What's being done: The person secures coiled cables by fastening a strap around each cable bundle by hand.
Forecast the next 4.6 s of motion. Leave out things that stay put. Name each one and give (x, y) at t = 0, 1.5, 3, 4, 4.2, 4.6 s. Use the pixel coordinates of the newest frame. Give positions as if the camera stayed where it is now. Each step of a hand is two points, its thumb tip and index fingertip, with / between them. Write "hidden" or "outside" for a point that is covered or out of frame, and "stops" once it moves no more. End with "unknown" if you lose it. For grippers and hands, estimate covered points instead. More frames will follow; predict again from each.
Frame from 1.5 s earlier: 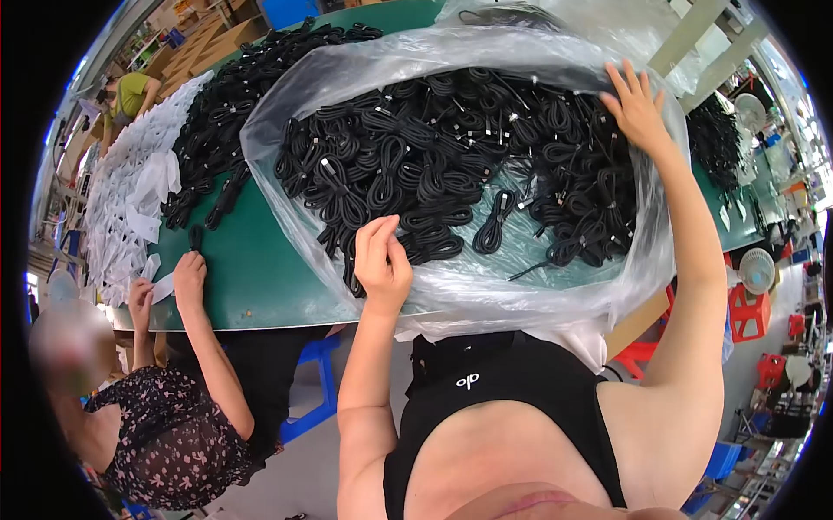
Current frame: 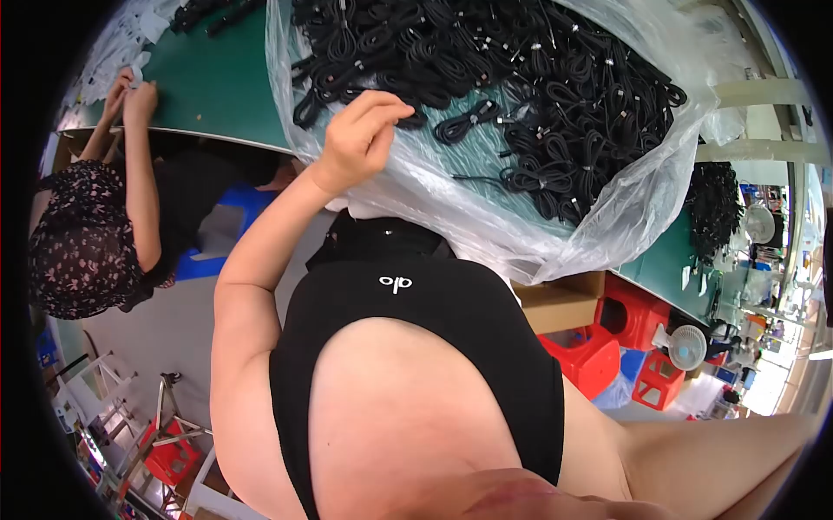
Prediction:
coiled black cable: hidden hidden (467, 1) (484, 25) outside outside

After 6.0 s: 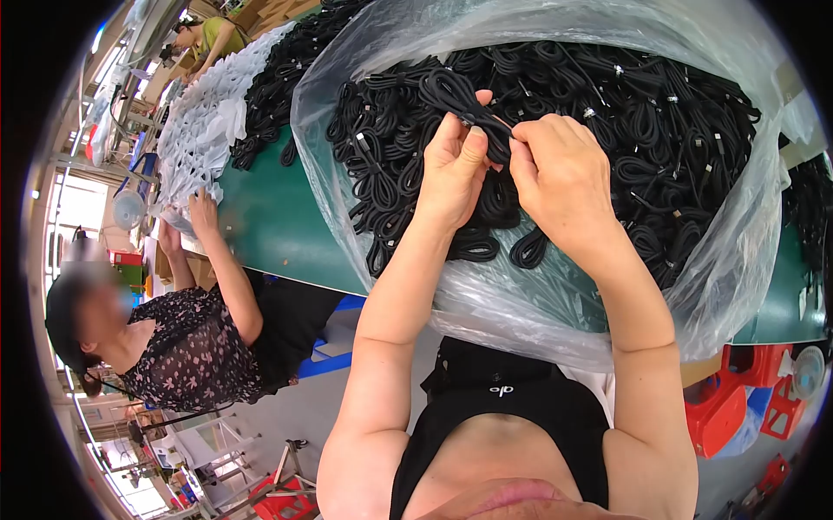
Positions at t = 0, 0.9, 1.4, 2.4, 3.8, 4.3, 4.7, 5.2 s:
coiled black cable: (471, 112) (513, 138) (503, 142) (458, 109) hidden hidden hidden hidden
left hand: (481, 127)/(485, 94) (432, 119)/(506, 116) (431, 126)/(480, 132) (382, 101)/(379, 88) (409, 122)/(459, 98) (418, 110)/(449, 103) (439, 120)/(454, 101) (433, 125)/(448, 94)
right hand: (515, 150)/(521, 143) (544, 86)/(536, 78) (532, 93)/(518, 93) (593, 71)/(587, 59) (476, 170)/(457, 149) (481, 157)/(484, 149) (480, 167)/(495, 166) (480, 167)/(498, 167)

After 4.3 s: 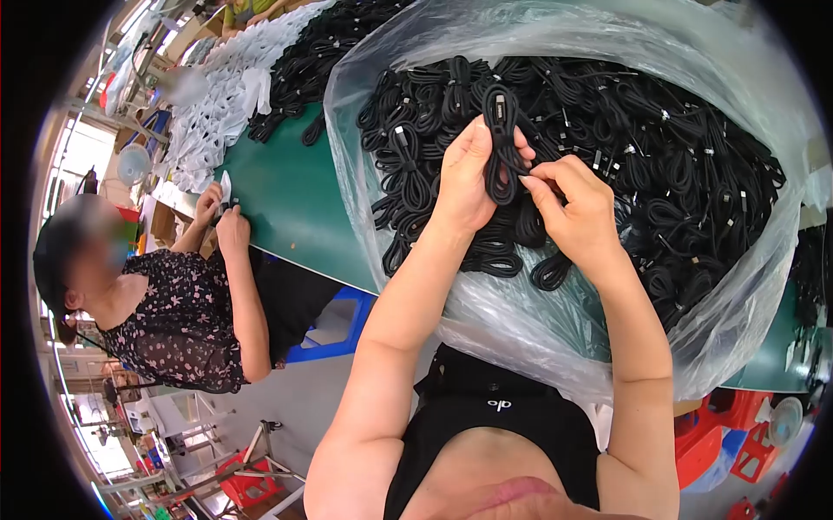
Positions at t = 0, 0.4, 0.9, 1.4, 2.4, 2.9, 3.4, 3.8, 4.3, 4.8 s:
coiled black cable: (501, 143) (512, 144) (514, 152) (515, 153) (525, 158) (502, 119) (490, 114) (504, 129) (519, 123) hidden
coiled black cable: hidden hidden hidden hidden hidden hidden (546, 199) (549, 289) stops
coiled black cable: hidden hidden hidden hidden hidden hidden hidden hidden (599, 158) (547, 140)
left hand: (478, 124)/(508, 121) (500, 140)/(513, 119) (497, 146)/(507, 110) (495, 149)/(537, 134) (497, 143)/(541, 134) (482, 129)/(491, 96) (485, 144)/(487, 100) (489, 158)/(502, 129) (527, 217)/(557, 196) (516, 165)/(546, 128)
right hand: (531, 183)/(536, 175) (529, 193)/(545, 196) (531, 195)/(548, 198) (535, 185)/(547, 188) (577, 149)/(584, 133) (590, 140)/(588, 132) (576, 153)/(574, 149) (602, 158)/(606, 156) (605, 162)/(607, 142) (598, 189)/(585, 166)

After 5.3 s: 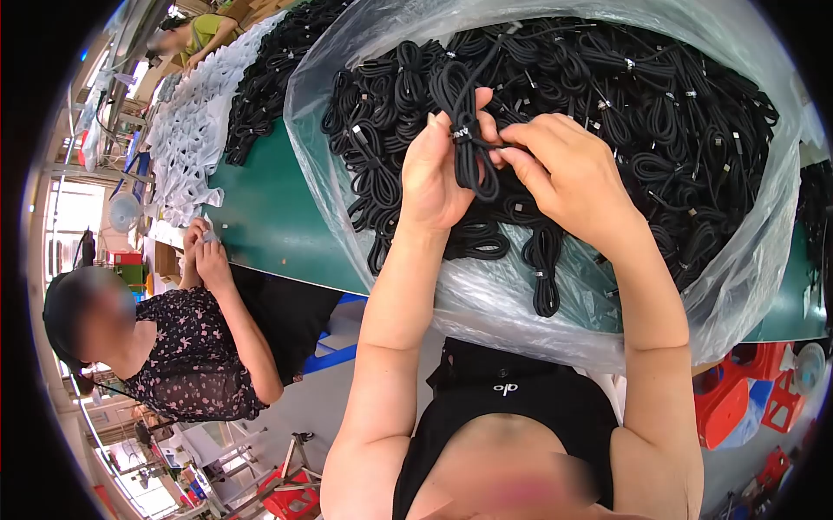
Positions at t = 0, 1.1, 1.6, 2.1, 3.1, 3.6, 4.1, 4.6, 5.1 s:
coiled black cable: (465, 133) (473, 126) (494, 129) (515, 140) (485, 133) (493, 142) (513, 155) (505, 164) (518, 145)
left hand: (434, 118)/(481, 93) (467, 138)/(482, 98) (479, 138)/(499, 108) (519, 148)/(531, 133) (514, 155)/(510, 124) (520, 159)/(512, 124) (502, 149)/(530, 142) (498, 144)/(529, 145) (497, 146)/(527, 130)
right hand: (515, 155)/(521, 145) (513, 172)/(527, 168) (514, 163)/(530, 155) (547, 128)/(548, 119) (556, 137)/(565, 139) (541, 132)/(545, 126) (538, 118)/(536, 84) (529, 136)/(520, 107) (543, 102)/(532, 86)

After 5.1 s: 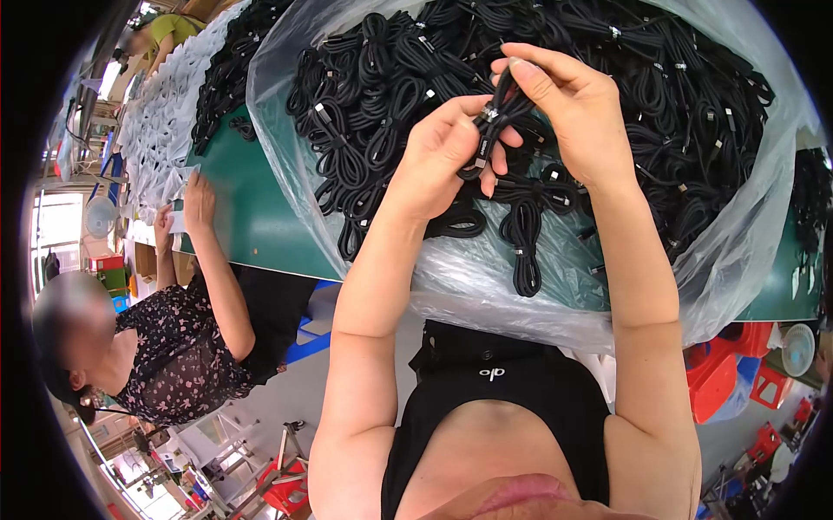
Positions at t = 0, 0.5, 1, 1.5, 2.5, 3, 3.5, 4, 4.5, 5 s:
coiled black cable: (492, 117) (535, 175) (549, 220) stops
coiled black cable: hidden hidden hidden (479, 17) (461, 10) outside (501, 0) outside (522, 18) outside
left hand: (466, 115)/(501, 99) (519, 189)/(532, 160) (445, 157)/(458, 147) outside (412, 29)/(458, 14) outside outside outside outside/(528, 10) (529, 3)/outside
right hand: (518, 67)/(506, 51) (579, 42)/(560, 37) (657, 32)/(628, 23) (475, 24)/(490, 9) (460, 46)/outside (536, 60)/(543, 51) (556, 52)/(561, 42) (560, 44)/(569, 39) (580, 33)/outside (590, 30)/(570, 15)

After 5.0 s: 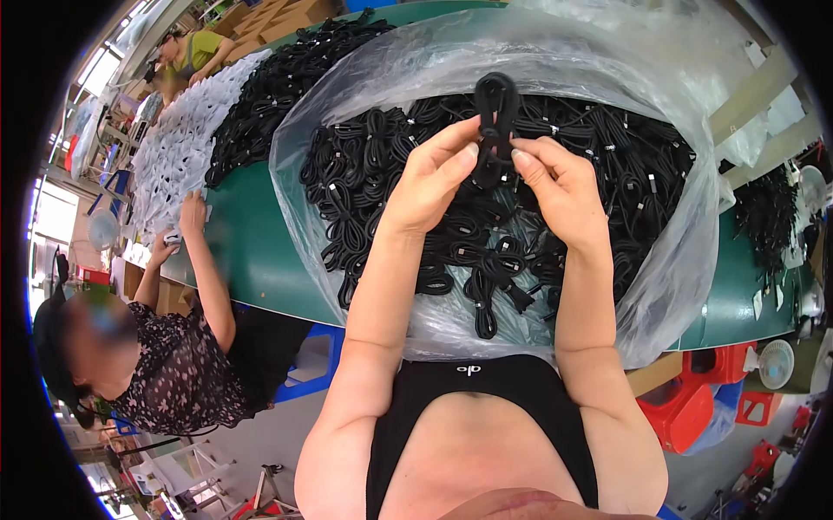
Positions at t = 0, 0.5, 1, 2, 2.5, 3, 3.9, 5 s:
coiled black cable: (495, 131) (463, 132) (480, 137) (466, 139) (526, 193) (529, 194) (460, 240) (454, 271)
left hand: (474, 148)/(490, 119) (461, 135)/(456, 106) (465, 141)/(479, 112) (452, 141)/(463, 112) (513, 190)/(531, 166) (525, 222)/(515, 177) (444, 263)/(453, 239) (425, 272)/(425, 265)
right hand: (515, 155)/(506, 141) (495, 176)/(499, 168) (487, 181)/(494, 180) (488, 192)/(494, 188) (566, 177)/(584, 135) (562, 182)/(556, 152) (487, 187)/(466, 168) (528, 141)/(527, 113)

